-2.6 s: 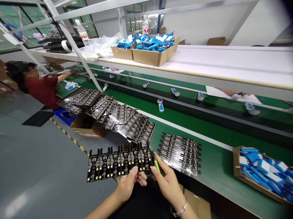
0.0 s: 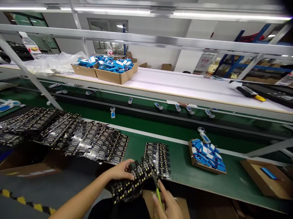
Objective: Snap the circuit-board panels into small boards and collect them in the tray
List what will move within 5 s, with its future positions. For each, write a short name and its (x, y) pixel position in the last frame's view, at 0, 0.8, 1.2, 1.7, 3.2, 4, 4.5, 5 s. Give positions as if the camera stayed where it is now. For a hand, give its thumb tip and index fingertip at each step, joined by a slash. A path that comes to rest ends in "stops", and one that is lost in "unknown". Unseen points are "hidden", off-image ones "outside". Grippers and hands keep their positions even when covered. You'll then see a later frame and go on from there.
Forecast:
green-handled cutting pliers: hidden (150, 193) (143, 195) (131, 180) (135, 183) hidden hidden (167, 200)
black circuit-board panel: (133, 181) (107, 209) (95, 214) (77, 186) (82, 181) (88, 137) hidden hidden
black circuit-board panel: (153, 159) (153, 159) (153, 159) (153, 159) (153, 159) (153, 159) (153, 160) (144, 160)
left hand: (133, 177)/(134, 163) (113, 195)/(113, 191) (103, 193)/(101, 193) (78, 180)/(80, 174) (100, 182)/(99, 181) (97, 131)/(93, 129) (150, 162)/(145, 160) (138, 162)/(138, 151)

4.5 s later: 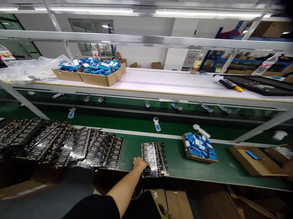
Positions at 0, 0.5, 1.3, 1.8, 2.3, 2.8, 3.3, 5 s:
green-handled cutting pliers: hidden (165, 196) (141, 188) (139, 196) (132, 193) (125, 185) (133, 182) hidden
black circuit-board panel: (149, 159) (139, 161) (101, 218) outside outside (81, 207) (91, 204) (74, 145)
left hand: (146, 162)/(141, 160) (134, 163)/(133, 152) outside/(104, 191) outside/(96, 195) outside/(73, 202) (103, 199)/(112, 218) (112, 197)/(121, 211) (74, 150)/(69, 144)

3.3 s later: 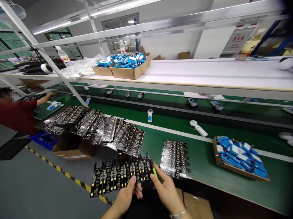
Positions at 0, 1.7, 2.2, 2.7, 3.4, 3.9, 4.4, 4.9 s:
green-handled cutting pliers: (153, 169) hidden hidden (183, 192) (170, 176) (167, 180) (156, 182) (144, 182)
black circuit-board panel: (121, 175) (106, 128) hidden hidden hidden hidden hidden hidden
black circuit-board panel: (172, 158) (172, 158) (170, 158) (162, 152) (138, 183) (124, 183) (120, 186) (106, 195)
left hand: (135, 176)/(142, 190) (105, 132)/(102, 127) (163, 153)/(157, 152) (161, 153)/(159, 143) (140, 171)/(139, 170) (125, 169)/(123, 169) (120, 174)/(118, 174) (109, 178)/(107, 180)

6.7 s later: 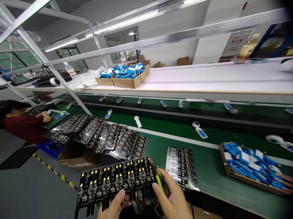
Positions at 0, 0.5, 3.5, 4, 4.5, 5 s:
green-handled cutting pliers: (157, 176) (151, 171) (203, 203) (168, 184) (148, 184) (141, 182)
black circuit-board panel: (116, 184) (112, 178) hidden hidden hidden hidden
black circuit-board panel: (179, 167) (179, 167) (163, 172) (130, 189) (111, 190) (105, 193)
left hand: (125, 188)/(125, 182) (121, 181)/(122, 183) (159, 171)/(165, 157) (119, 188)/(133, 170) (100, 191)/(112, 170) (98, 190)/(108, 171)
right hand: (156, 184)/(156, 168) (149, 177)/(150, 162) (201, 211)/(203, 194) (168, 188)/(169, 169) (145, 192)/(143, 173) (144, 186)/(140, 172)

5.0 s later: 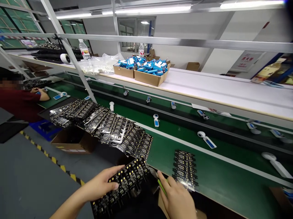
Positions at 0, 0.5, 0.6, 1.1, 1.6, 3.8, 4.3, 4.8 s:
green-handled cutting pliers: (159, 181) (152, 182) (153, 181) (149, 172) (154, 166) hidden hidden hidden
black circuit-board panel: (122, 187) (112, 190) (112, 191) (100, 164) (116, 170) hidden hidden hidden
black circuit-board panel: (185, 169) (185, 169) (185, 169) (185, 169) (185, 169) (184, 171) (168, 147) (140, 175)
left hand: (119, 185)/(125, 166) (109, 188)/(118, 170) (109, 186)/(117, 170) (115, 160)/(119, 172) (132, 171)/(133, 195) (187, 174)/(177, 162) (176, 157)/(174, 151) (136, 176)/(143, 157)
right hand: (163, 186)/(158, 171) (154, 187)/(150, 174) (156, 184)/(152, 170) (147, 176)/(147, 163) (152, 172)/(152, 158) unknown

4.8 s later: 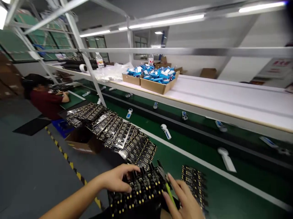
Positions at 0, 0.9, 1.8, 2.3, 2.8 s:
green-handled cutting pliers: hidden (166, 201) (145, 192) (153, 178) (160, 179)
black circuit-board panel: (136, 190) (128, 201) (117, 163) (126, 180) (120, 178)
left hand: (129, 190)/(140, 171) (117, 201)/(129, 180) (114, 163)/(117, 164) (122, 183)/(123, 176) (118, 185)/(117, 181)

